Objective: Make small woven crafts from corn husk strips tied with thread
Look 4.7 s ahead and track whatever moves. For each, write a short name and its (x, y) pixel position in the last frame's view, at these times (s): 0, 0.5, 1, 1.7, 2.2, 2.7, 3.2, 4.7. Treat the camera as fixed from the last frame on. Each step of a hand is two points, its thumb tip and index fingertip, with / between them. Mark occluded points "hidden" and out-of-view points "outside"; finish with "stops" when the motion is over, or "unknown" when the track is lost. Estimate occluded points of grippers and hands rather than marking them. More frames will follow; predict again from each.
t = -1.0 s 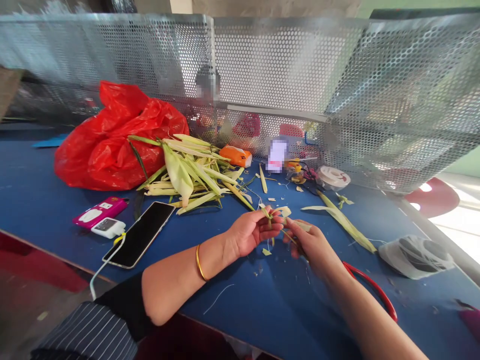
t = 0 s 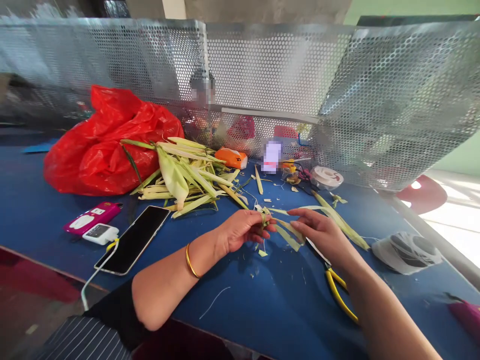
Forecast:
woven corn husk strip craft: (266, 218) (267, 229) (274, 236) (275, 228) (273, 228) (272, 233) (283, 241) (266, 220)
left hand: (272, 217)/(275, 224) (276, 225)/(278, 230) (279, 232)/(283, 237) (268, 223)/(283, 232) (272, 223)/(282, 230) (275, 227)/(280, 235) (290, 236)/(290, 249) (266, 210)/(274, 225)
right hand: (290, 221)/(286, 214) (289, 227)/(288, 228) (288, 224)/(276, 220) (287, 222)/(285, 229) (277, 229)/(272, 221) (276, 231)/(273, 235) (299, 218)/(298, 222) (279, 227)/(281, 237)

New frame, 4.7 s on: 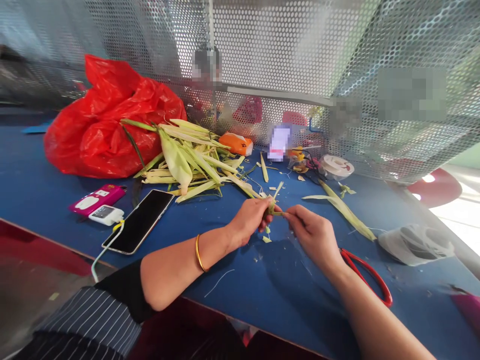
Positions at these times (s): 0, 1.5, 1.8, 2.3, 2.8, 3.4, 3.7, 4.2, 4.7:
woven corn husk strip craft: (271, 207) (270, 203) (269, 204) (276, 207) (278, 211) (289, 226) (290, 228) (287, 227) (280, 215)
left hand: (273, 197)/(280, 213) (267, 194)/(280, 201) (266, 194)/(276, 204) (285, 208)/(288, 208) (283, 202)/(285, 214) (295, 231)/(291, 241) (296, 228)/(291, 236) (299, 242)/(293, 250) (287, 211)/(284, 218)
right hand: (285, 215)/(286, 224) (275, 221)/(278, 236) (288, 230)/(290, 242) (289, 211)/(289, 206) (296, 207)/(292, 220) (286, 213)/(291, 220) (294, 207)/(295, 215) (285, 216)/(285, 223) (287, 218)/(293, 231)

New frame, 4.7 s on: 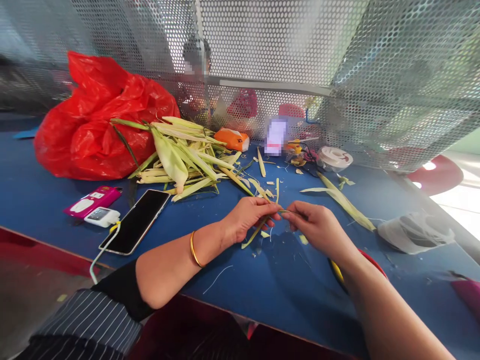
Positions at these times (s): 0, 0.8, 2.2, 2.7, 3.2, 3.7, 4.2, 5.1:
woven corn husk strip craft: (276, 209) (275, 205) (276, 204) (282, 207) (283, 216) (279, 222) (275, 221) (269, 202)
left hand: (283, 205)/(280, 213) (282, 208)/(280, 204) (276, 197)/(280, 204) (287, 210)/(283, 212) (291, 217)/(285, 221) (288, 224)/(287, 225) (286, 231)/(287, 230) (273, 200)/(269, 203)
right hand: (283, 212)/(290, 224) (275, 220)/(269, 222) (284, 205)/(288, 222) (284, 203)/(279, 206) (285, 203)/(284, 214) (278, 211)/(278, 215) (278, 213)/(281, 220) (288, 204)/(290, 217)

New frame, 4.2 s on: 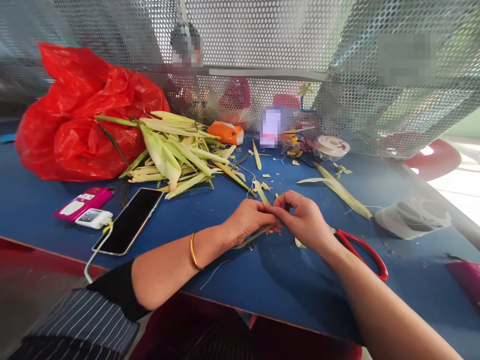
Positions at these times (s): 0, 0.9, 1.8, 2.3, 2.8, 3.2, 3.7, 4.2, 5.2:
woven corn husk strip craft: (270, 214) (263, 195) (265, 195) (273, 193) (267, 199) (267, 207) (267, 217) (265, 224) (265, 199)
left hand: (281, 223)/(283, 223) (268, 193)/(263, 196) (269, 189)/(266, 193) (270, 185)/(267, 185) (276, 198)/(278, 202) (277, 202)/(276, 207) (280, 216)/(277, 222) (277, 213)/(273, 219) (267, 194)/(270, 198)
right hand: (273, 206)/(277, 213) (283, 196)/(285, 210) (274, 199)/(272, 206) (284, 196)/(280, 204) (278, 201)/(278, 205) (283, 194)/(281, 202) (266, 214)/(269, 206) (266, 219)/(263, 225) (274, 204)/(271, 206)

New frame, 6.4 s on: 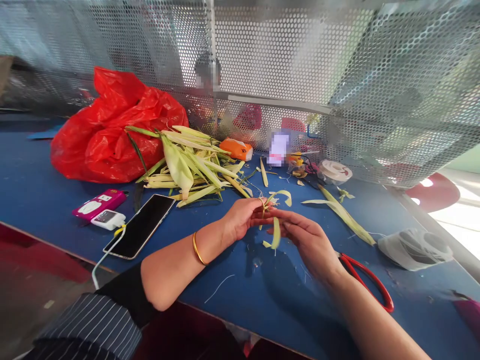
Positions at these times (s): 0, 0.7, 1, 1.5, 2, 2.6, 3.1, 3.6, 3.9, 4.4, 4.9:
woven corn husk strip craft: (268, 206) (283, 228) (286, 226) (275, 208) (280, 214) (282, 214) (281, 214) (279, 216) (280, 221) (288, 232) (291, 243)
left hand: (266, 199)/(273, 205) (287, 228)/(289, 234) (293, 235)/(285, 238) (283, 210)/(278, 213) (282, 215)/(283, 218) (280, 219)/(276, 217) (277, 219)/(275, 204) (275, 224)/(278, 201) (276, 230)/(280, 196) (282, 238)/(289, 214) (293, 264)/(290, 269)
right hand: (280, 222)/(271, 214) (288, 215)/(292, 230) (288, 214)/(291, 229) (299, 218)/(281, 210) (303, 209)/(297, 212) (292, 220)/(301, 232) (288, 218)/(294, 231) (286, 220)/(292, 233) (283, 216)/(278, 223) (294, 210)/(298, 221) (297, 209)/(298, 216)

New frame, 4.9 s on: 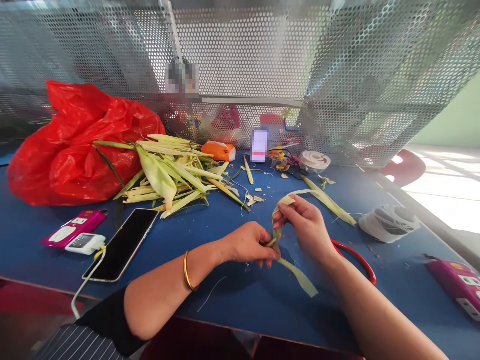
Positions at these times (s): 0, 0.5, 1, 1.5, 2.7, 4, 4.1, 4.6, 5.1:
woven corn husk strip craft: (275, 238) (259, 216) (256, 209) (256, 204) (270, 228) (260, 217) (260, 216) (267, 234) (272, 227)
left hand: (280, 258)/(278, 263) (275, 223)/(270, 227) (270, 217)/(267, 221) (261, 207)/(266, 205) (279, 223)/(280, 236) (273, 218)/(269, 225) (273, 218)/(270, 223) (275, 239)/(266, 251) (278, 221)/(278, 234)
right hand: (277, 204)/(279, 211) (280, 204)/(277, 207) (278, 206)/(279, 215) (254, 221)/(257, 237) (272, 209)/(278, 220) (272, 212)/(281, 230) (276, 208)/(279, 219) (263, 221)/(266, 230) (281, 201)/(281, 208)

